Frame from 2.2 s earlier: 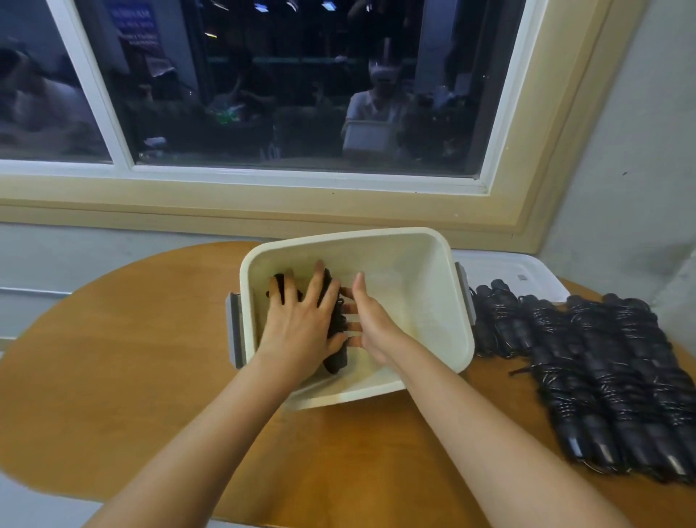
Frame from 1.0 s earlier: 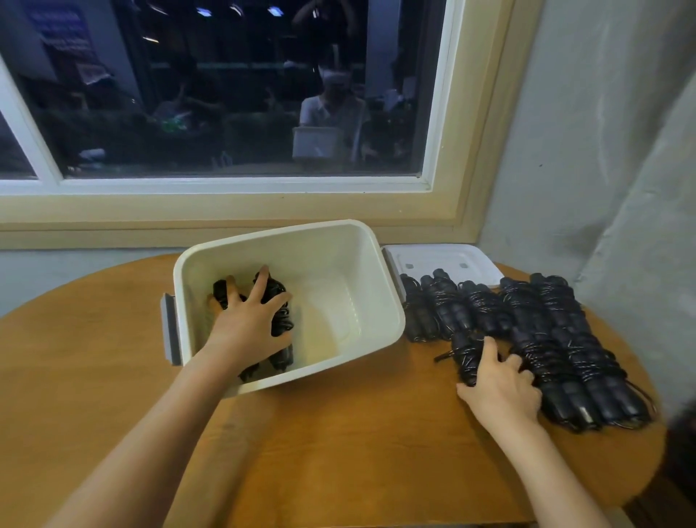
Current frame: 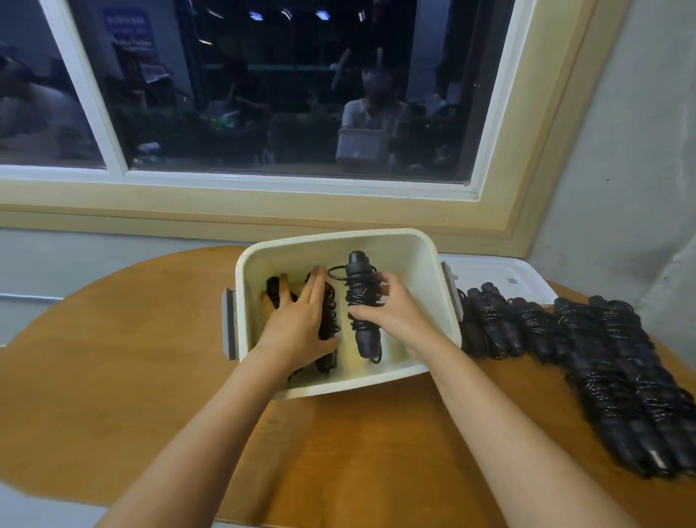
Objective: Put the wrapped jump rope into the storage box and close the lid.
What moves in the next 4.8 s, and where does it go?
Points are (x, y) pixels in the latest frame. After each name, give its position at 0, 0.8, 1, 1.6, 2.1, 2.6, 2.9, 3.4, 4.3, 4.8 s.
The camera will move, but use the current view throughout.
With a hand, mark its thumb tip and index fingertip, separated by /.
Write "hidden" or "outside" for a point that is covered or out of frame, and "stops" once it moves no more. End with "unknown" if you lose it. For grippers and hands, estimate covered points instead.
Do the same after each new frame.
cream plastic storage box: (346, 310) (342, 313) (342, 316) (299, 309) (294, 307) (295, 304) stops
wrapped black jump rope: (281, 321) (239, 311) stops
wrapped black jump rope: (325, 322) (308, 316) (312, 313) (287, 302) (283, 297) (281, 300) (276, 301) (262, 300) (277, 292) (277, 292)
wrapped black jump rope: (363, 303) (349, 314) (352, 313) (319, 305) (316, 304) (316, 305) (314, 304) (307, 305) (317, 303) (313, 303)
wrapped black jump rope: (471, 324) (471, 324) (471, 324) (471, 324) (449, 313) (457, 288) (356, 271) (336, 298) (346, 301) (343, 301)
left hand: (342, 334)/(319, 265) (363, 311)/(361, 279) (373, 327)/(370, 302) (334, 330)/(334, 294) (327, 331)/(330, 295) (331, 332)/(321, 265) (331, 332)/(310, 259) (321, 334)/(308, 263) (365, 319)/(352, 307) (360, 321)/(358, 291)
right hand: (348, 307)/(373, 271) (366, 308)/(365, 310) (363, 356)/(393, 375) (419, 308)/(412, 297) (433, 325)/(454, 288) (446, 287)/(466, 265) (343, 285)/(363, 245) (325, 303)/(343, 284) (368, 348)/(393, 337) (361, 349)/(391, 336)

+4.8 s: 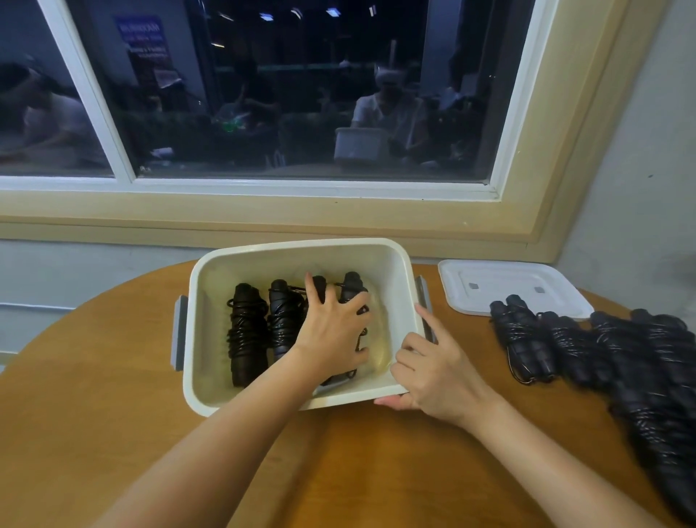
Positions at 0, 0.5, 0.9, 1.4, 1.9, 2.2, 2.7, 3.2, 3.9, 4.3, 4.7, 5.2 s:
cream plastic storage box: (302, 324) (296, 325) (290, 328) (286, 327) (288, 322) (273, 323) (265, 323) (269, 332) (274, 339) (277, 336) stops
wrapped black jump rope: (319, 324) (312, 326) (313, 326) (308, 326) (305, 326) (290, 331) (281, 335) (286, 339) (293, 343) (295, 343) (293, 342) (295, 330)
wrapped black jump rope: (352, 321) (341, 321) (341, 319) (337, 319) (334, 320) (320, 323) (310, 326) (321, 336) (321, 336) (327, 335) stops
wrapped black jump rope: (523, 339) (523, 339) (518, 333) (506, 323) (368, 290) (344, 291) (333, 302) (350, 317) (356, 327) stops
left hand: (371, 343)/(369, 308) (365, 346)/(362, 303) (368, 339)/(362, 292) (362, 337)/(357, 294) (355, 341)/(351, 280) (335, 350)/(332, 289) (327, 334)/(324, 308) (356, 324)/(337, 262) (350, 317)/(329, 263) (351, 338)/(340, 271) (355, 332)/(332, 268) (364, 357)/(356, 271)
right hand: (372, 379)/(406, 362) (373, 382)/(403, 368) (478, 324)/(516, 291) (491, 313)/(515, 290) (343, 300)/(379, 241) (329, 310)/(351, 262) (320, 304)/(337, 271) (359, 379)/(373, 373) (356, 392)/(373, 396) (358, 393)/(375, 397) (357, 386)/(377, 389) (355, 395)/(370, 398)

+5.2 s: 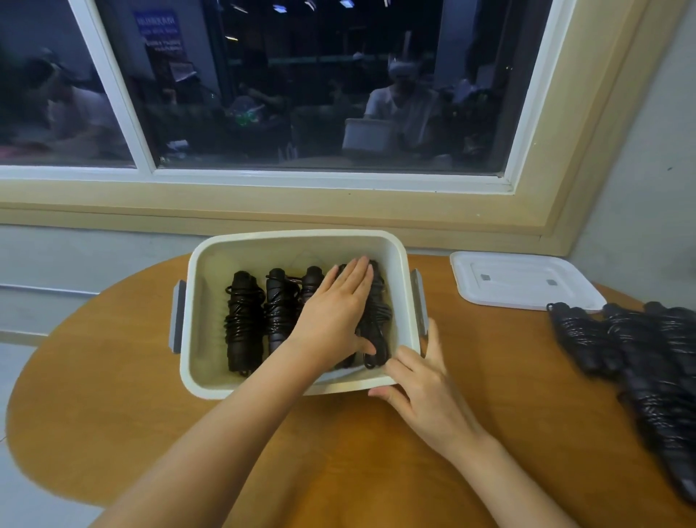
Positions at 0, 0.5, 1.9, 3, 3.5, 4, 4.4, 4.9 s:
cream plastic storage box: (298, 312) (300, 311) (343, 306) (492, 340) (478, 320) (474, 330) (479, 328) (492, 323)
wrapped black jump rope: (346, 316) (343, 313) (509, 330) stops
wrapped black jump rope: (374, 312) (373, 313) (538, 325) stops
wrapped black jump rope: (669, 438) (669, 438) (669, 438) (669, 438) (669, 438) (670, 429) (679, 392) (410, 306)
left hand: (377, 339)/(372, 256) (379, 349)/(372, 262) (389, 316)/(382, 256) (485, 367)/(466, 327) (427, 343)/(419, 304) (367, 355)/(399, 292) (400, 324)/(390, 269) (401, 311)/(367, 267)
right hand: (370, 371)/(383, 376) (364, 375)/(376, 378) (417, 348)/(431, 358) (529, 378)/(531, 357) (530, 389)/(535, 381) (630, 424)/(690, 389) (672, 400)/outside (404, 329)/(429, 286)

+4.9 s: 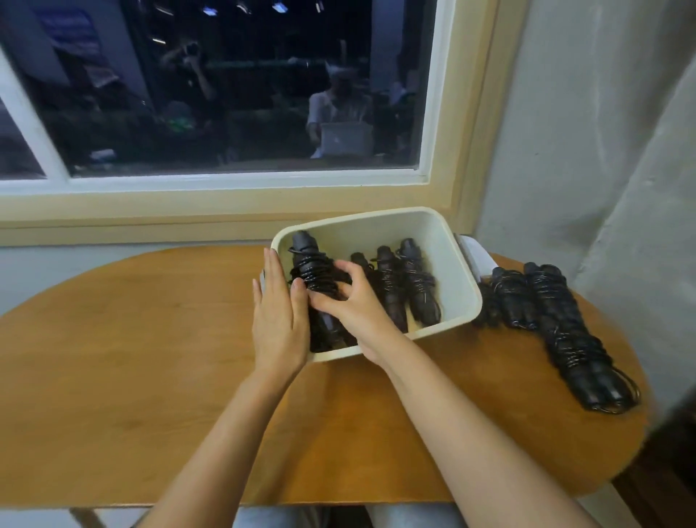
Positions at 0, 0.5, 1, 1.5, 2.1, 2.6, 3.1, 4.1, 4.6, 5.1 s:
cream plastic storage box: (375, 283) (375, 286) (364, 280) (347, 270) (353, 273) (355, 274) (354, 279) (348, 281) stops
wrapped black jump rope: (315, 281) (303, 294) (301, 287) (292, 277) (294, 279) (293, 281) (288, 286) (276, 282) stops
wrapped black jump rope: (488, 305) (488, 305) (488, 305) (469, 293) (474, 249) (324, 277) (326, 282) (322, 279) stops
wrapped black jump rope: (515, 298) (515, 298) (515, 298) (515, 298) (515, 298) (515, 298) (515, 298) (515, 298) (503, 291) (495, 298)
left hand: (294, 279)/(269, 248) (344, 318)/(325, 269) (326, 308)/(310, 262) (308, 292)/(296, 249) (309, 297)/(300, 250) (309, 296)/(284, 238) (309, 288)/(284, 247) (339, 293)/(332, 273) (341, 286)/(333, 267) (342, 286)/(335, 267)
right hand: (303, 297)/(328, 260) (349, 268)/(322, 277) (500, 280)/(496, 268) (451, 299)/(474, 273) (475, 244)/(491, 230) (320, 277)/(334, 255) (316, 295)/(337, 270) (386, 311)/(387, 330) (484, 296)/(513, 268) (479, 293)/(502, 283)

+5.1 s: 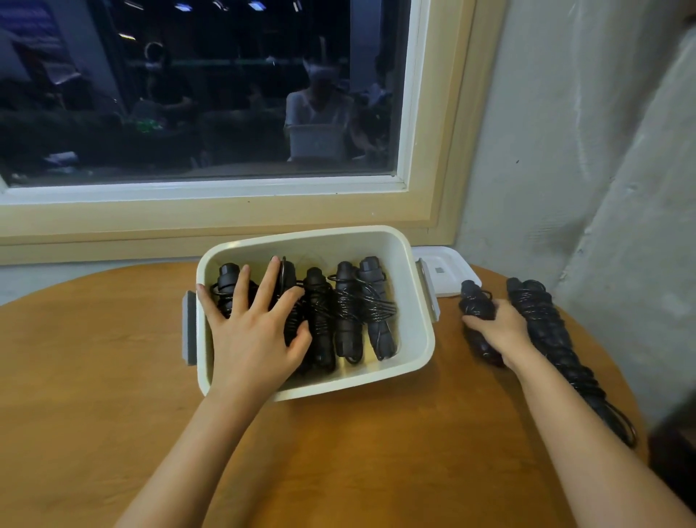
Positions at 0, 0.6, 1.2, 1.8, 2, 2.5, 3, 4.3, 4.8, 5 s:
cream plastic storage box: (313, 311) (316, 314) (313, 318) (339, 319) (391, 307) (395, 299) (396, 299) (391, 300) (384, 299) (380, 298)
wrapped black jump rope: (232, 310) (229, 316) (317, 300) stops
wrapped black jump rope: (287, 308) (289, 313) (281, 315) (310, 310) (363, 302) (370, 296) (371, 297) (360, 300) (353, 301) (351, 299)
wrapped black jump rope: (481, 321) (341, 306) (323, 313) (351, 311) (400, 303) (411, 299) (411, 300) (398, 301) (387, 301) (386, 300)
wrapped black jump rope: (587, 394) (587, 394) (587, 394) (587, 394) (587, 394) (573, 383) (581, 351) (444, 295) (419, 295) (428, 297)
left hand: (307, 323)/(301, 297) (306, 323)/(293, 271) (327, 311)/(326, 273) (370, 328)/(356, 286) (420, 317)/(405, 276) (428, 301)/(413, 261) (428, 304)/(415, 262) (418, 306)/(401, 262) (406, 305)/(390, 262) (403, 304)/(389, 259)
right hand: (464, 317)/(487, 304) (331, 308)/(352, 278) (354, 295)/(338, 287) (371, 404)/(382, 377) (420, 385)/(431, 374) (531, 374)/(579, 345) (572, 334)/(584, 317) (420, 286)/(476, 232) (403, 291)/(434, 238) (406, 296)/(451, 234)

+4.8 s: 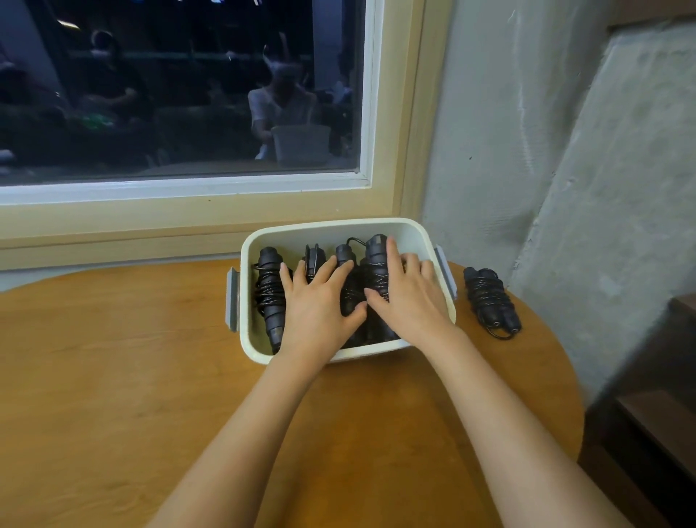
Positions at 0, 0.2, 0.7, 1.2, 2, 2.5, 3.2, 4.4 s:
cream plastic storage box: (346, 291) (341, 290) (343, 292) (340, 291) (334, 293) (333, 291) (332, 292) (291, 357)
wrapped black jump rope: (315, 294) (313, 292) (312, 295) (307, 296) (300, 296) (299, 294) (299, 296) hidden
wrapped black jump rope: (348, 292) (347, 291) (343, 293) (340, 293) (333, 292) (333, 290) (333, 292) (290, 330)
wrapped black jump rope: (378, 285) (386, 286) (394, 288) (379, 288) (373, 288) (374, 285) (374, 288) (325, 295)
wrapped black jump rope: (492, 302) (492, 302) (492, 302) (492, 302) (492, 302) (482, 302) (476, 290) (333, 268)
left hand: (366, 296)/(351, 255) (363, 294)/(349, 252) (389, 287)/(359, 248) (397, 297)/(383, 251) (395, 288)/(378, 251) (393, 284)/(376, 250) (393, 287)/(377, 251) (346, 310)/(308, 281)
right hand: (364, 283)/(392, 230) (366, 286)/(406, 226) (411, 338)/(420, 348) (407, 345)/(421, 350) (460, 303)/(479, 270) (468, 335)/(464, 311) (476, 296)/(501, 268) (346, 269)/(329, 239)

